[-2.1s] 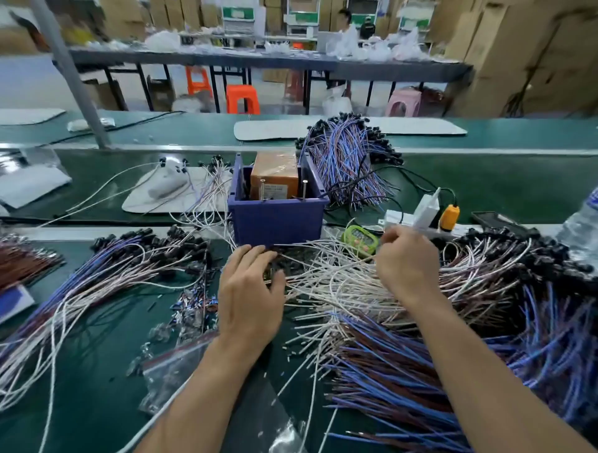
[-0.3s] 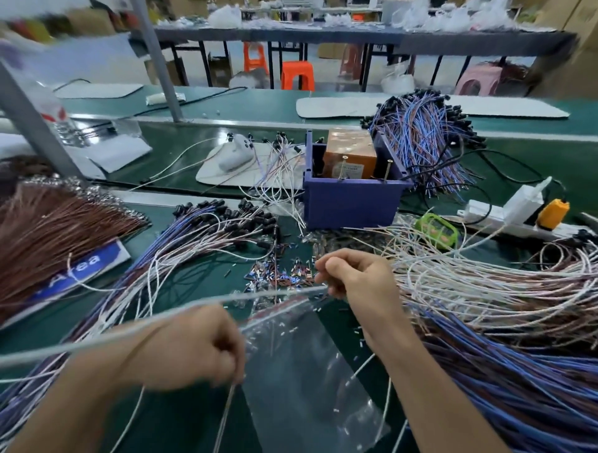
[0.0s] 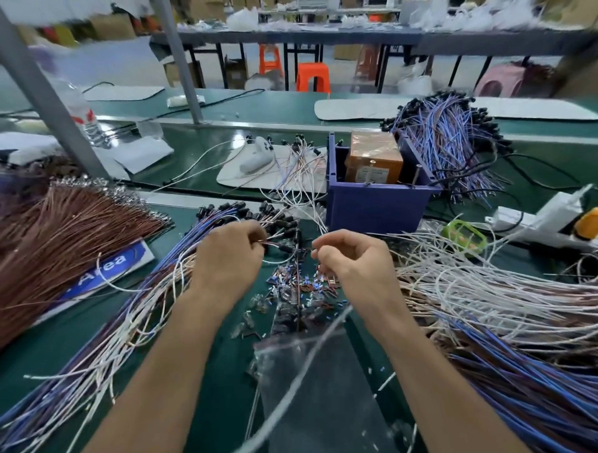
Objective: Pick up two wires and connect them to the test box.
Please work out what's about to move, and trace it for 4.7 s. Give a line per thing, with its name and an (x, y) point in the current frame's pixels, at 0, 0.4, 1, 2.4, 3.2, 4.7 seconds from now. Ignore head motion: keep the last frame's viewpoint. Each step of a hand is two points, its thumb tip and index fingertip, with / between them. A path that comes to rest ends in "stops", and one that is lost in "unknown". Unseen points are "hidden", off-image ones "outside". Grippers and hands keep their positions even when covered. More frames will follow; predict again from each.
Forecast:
white and brown wire pair with black socket: (271, 243) (290, 229) (320, 302) (332, 242) (330, 255) (344, 282)
left hand: (256, 242)/(269, 239) (273, 239)/(271, 236) (327, 254)/(326, 239) (325, 259)/(328, 257) (311, 253)/(315, 270) (309, 279)/(325, 268)
right hand: (321, 251)/(310, 246) (319, 261)/(307, 256) (358, 235)/(348, 230) (335, 285)/(333, 283) (336, 265)/(339, 267) (365, 247)/(363, 240)

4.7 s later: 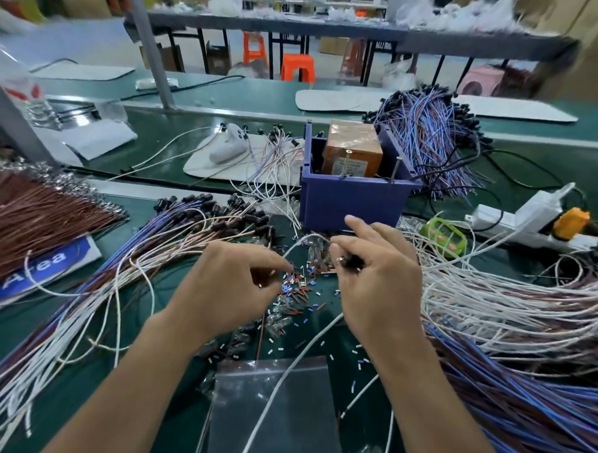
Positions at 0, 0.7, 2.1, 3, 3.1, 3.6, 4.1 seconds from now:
white and brown wire pair with black socket: (314, 285) (295, 280) (362, 231) (363, 256) (362, 257) (363, 261) (364, 262)
left hand: (276, 282)/(294, 269) (294, 252)/(293, 245) (310, 198)/(316, 208) (318, 186)/(328, 197) (318, 186)/(329, 199) (329, 185)/(339, 199) (330, 186)/(339, 199)
right hand: (339, 247)/(336, 239) (294, 260)/(287, 266) (423, 204)/(410, 206) (415, 195)/(408, 199) (413, 196)/(406, 201) (412, 196)/(406, 201) (409, 185)/(408, 193)

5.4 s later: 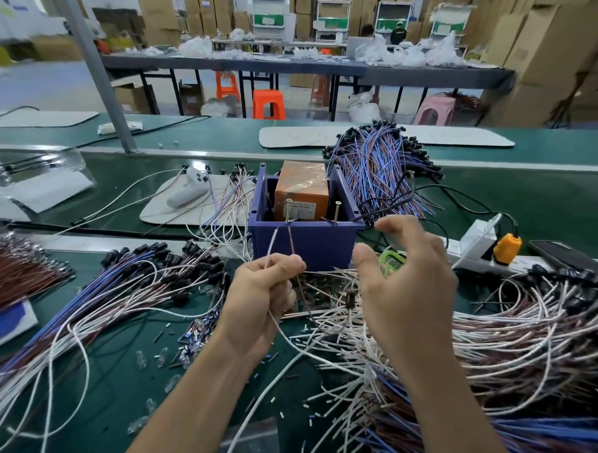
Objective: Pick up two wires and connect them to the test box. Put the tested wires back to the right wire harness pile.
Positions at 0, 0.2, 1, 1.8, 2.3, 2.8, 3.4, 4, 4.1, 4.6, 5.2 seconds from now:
white and brown wire pair with black socket: (304, 322) (293, 333) (325, 296) (318, 294) (316, 295) (318, 296) (312, 285) (407, 305) (433, 299) (507, 321) hidden
left hand: (310, 267)/(298, 274) (312, 268)/(307, 277) (265, 246)/(285, 246) (269, 245)/(272, 252) (273, 242)/(279, 247) (265, 238)/(267, 248) (286, 237)/(261, 263) (390, 307)/(392, 313) (402, 297)/(409, 298) (461, 332)/(462, 325) (363, 299)/(383, 290)
right hand: (358, 241)/(370, 229) (297, 281)/(309, 249) (373, 220)/(377, 223) (367, 216)/(370, 221) (366, 218)/(370, 226) (337, 257)/(343, 265) (333, 260)/(329, 280) (420, 303)/(416, 318) (474, 293)/(452, 305) (573, 306)/(533, 307) (411, 302)/(386, 296)

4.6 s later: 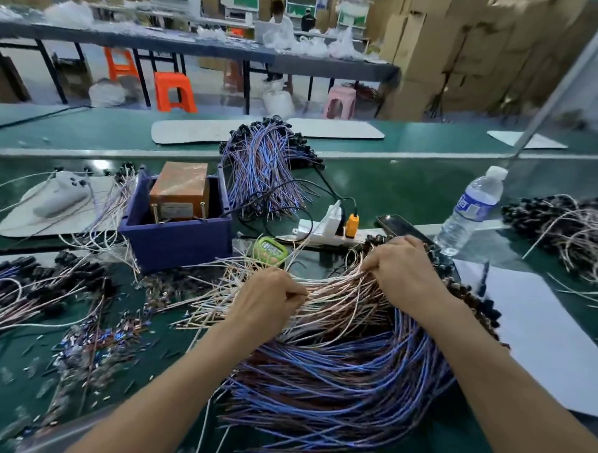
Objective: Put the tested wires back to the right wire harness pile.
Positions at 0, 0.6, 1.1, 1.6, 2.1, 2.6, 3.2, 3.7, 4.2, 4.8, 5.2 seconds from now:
white and brown wire pair with black socket: hidden hidden hidden (24, 308) (59, 275) (146, 271) (221, 289) (208, 290) (196, 298) (194, 291) (185, 278)
left hand: (306, 293)/(308, 288) (231, 281)/(245, 271) (19, 312)/(16, 304) outside (48, 293)/(54, 277) (116, 289)/(116, 291) (192, 292)/(188, 283) (209, 295)/(210, 286) (184, 302)/(184, 302) (85, 325)/(91, 316) (73, 292)/(88, 287)
right hand: (374, 262)/(354, 266) (265, 277)/(245, 275) (91, 292)/(77, 290) (64, 308)/(56, 307) (111, 242)/(100, 243) (202, 233)/(186, 231) (269, 268)/(260, 267) (210, 283)/(202, 285) (206, 289)/(205, 302) (236, 273)/(234, 286) (231, 277)/(226, 283)

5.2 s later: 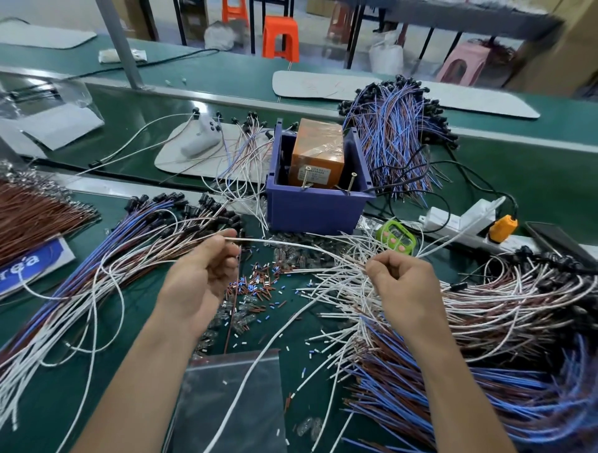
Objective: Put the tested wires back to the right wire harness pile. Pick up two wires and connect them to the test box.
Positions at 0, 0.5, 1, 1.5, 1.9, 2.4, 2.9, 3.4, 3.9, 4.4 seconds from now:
white and brown wire pair with black socket: (322, 250) (331, 272) (329, 248) (339, 243) (340, 239) (339, 238) (315, 264) (302, 293) (347, 271) (476, 287)
left hand: (224, 239)/(237, 238) (232, 231)/(240, 241) (280, 203)/(292, 204) (288, 201)/(289, 207) (283, 195)/(283, 202) (282, 192)/(281, 199) (235, 208)/(243, 212) (242, 244)/(231, 253) (335, 275)/(345, 271) (440, 279)/(457, 277)
right hand: (366, 261)/(364, 267) (371, 262)/(361, 267) (396, 158)/(393, 162) (373, 184)/(372, 188) (374, 184)/(373, 189) (369, 185)/(368, 191) (326, 242)/(325, 251) (311, 267)/(306, 279) (352, 265)/(336, 229) (547, 260)/(505, 264)

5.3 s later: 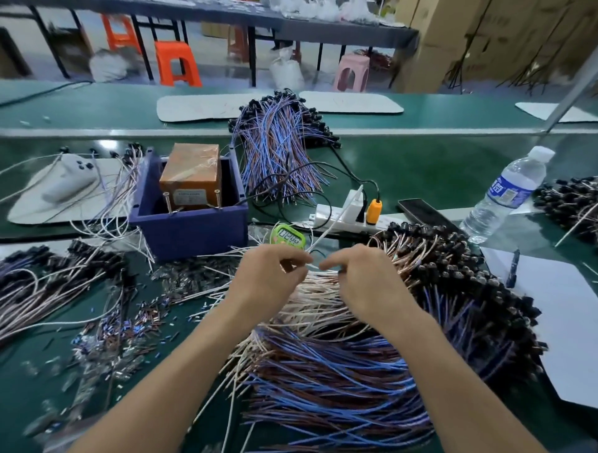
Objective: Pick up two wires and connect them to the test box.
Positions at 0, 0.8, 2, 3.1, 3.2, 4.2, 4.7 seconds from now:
white and brown wire pair with black socket: hidden hidden (83, 297) (196, 288) (199, 291) (189, 298) (195, 294)
left hand: (304, 268)/(312, 257) (85, 308)/(76, 290) (72, 313)/(63, 279) (157, 300)/(157, 293) (154, 303)/(156, 300) (41, 300)/(41, 292) (160, 316)/(162, 298)
right hand: (347, 273)/(317, 264) (123, 294)/(100, 289) (114, 271)/(106, 272) (261, 242)/(245, 242) (266, 244)/(251, 244) (287, 253)/(275, 254) (254, 266)/(258, 264)

